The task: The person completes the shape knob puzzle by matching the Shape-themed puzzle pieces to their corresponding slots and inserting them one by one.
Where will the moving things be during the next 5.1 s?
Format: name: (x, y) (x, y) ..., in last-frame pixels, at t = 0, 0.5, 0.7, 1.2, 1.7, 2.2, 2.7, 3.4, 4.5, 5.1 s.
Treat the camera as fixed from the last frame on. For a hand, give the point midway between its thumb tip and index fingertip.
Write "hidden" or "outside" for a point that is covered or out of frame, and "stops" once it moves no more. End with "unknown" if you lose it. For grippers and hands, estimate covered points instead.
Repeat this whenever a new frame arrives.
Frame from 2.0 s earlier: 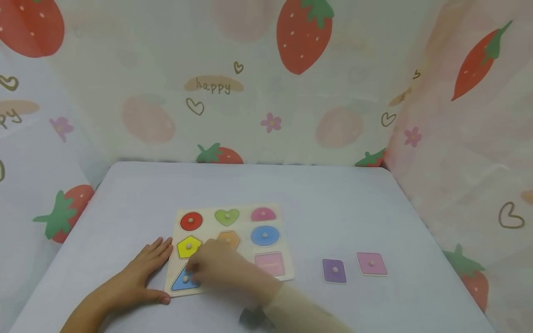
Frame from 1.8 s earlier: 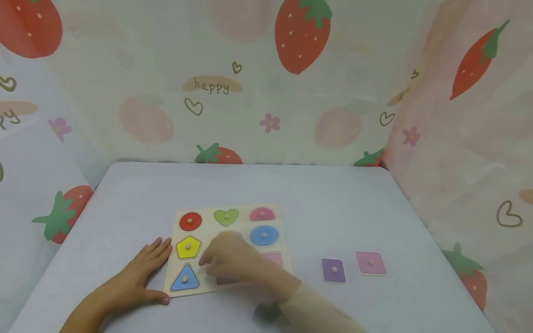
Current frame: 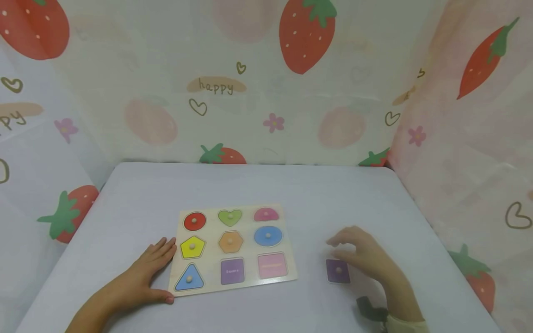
purple square puzzle piece: (337, 271) (337, 271) (338, 270) (337, 270) (336, 271) (329, 271) (316, 260) (276, 239) (240, 250) (232, 261)
right hand: (323, 242) (328, 255) (329, 258) (330, 262) (329, 263) (322, 262) (311, 255) (273, 235) (239, 245) (235, 256)

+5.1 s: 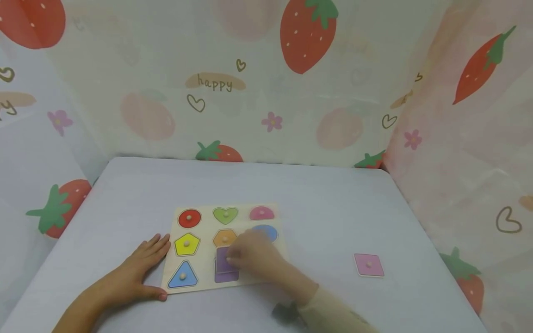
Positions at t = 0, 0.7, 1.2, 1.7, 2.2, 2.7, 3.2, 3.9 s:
right hand: (230, 254) (227, 262) (226, 263) (226, 262) (225, 262) (233, 252) (253, 242) (304, 235)

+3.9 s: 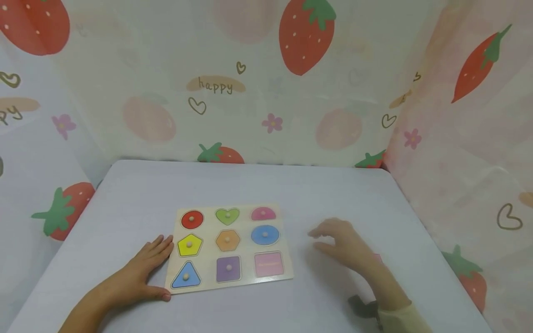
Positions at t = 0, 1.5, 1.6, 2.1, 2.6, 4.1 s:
pink rectangle puzzle piece: (371, 262) (371, 262) (371, 262) (371, 263) (370, 263) (319, 220)
right hand: (306, 235) (357, 251) (357, 252) (358, 256) (357, 256) (310, 219)

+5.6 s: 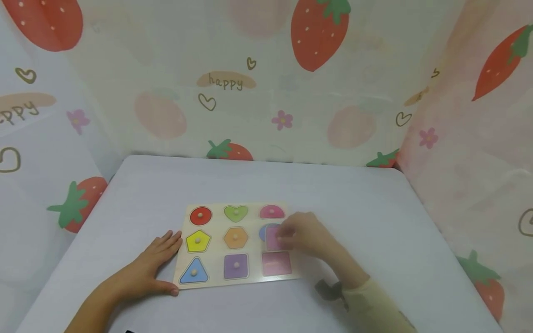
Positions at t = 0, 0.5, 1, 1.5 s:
pink rectangle puzzle piece: (279, 238) (277, 249) (275, 256) (276, 261)
right hand: (274, 234) (272, 244) (271, 248) (274, 253)

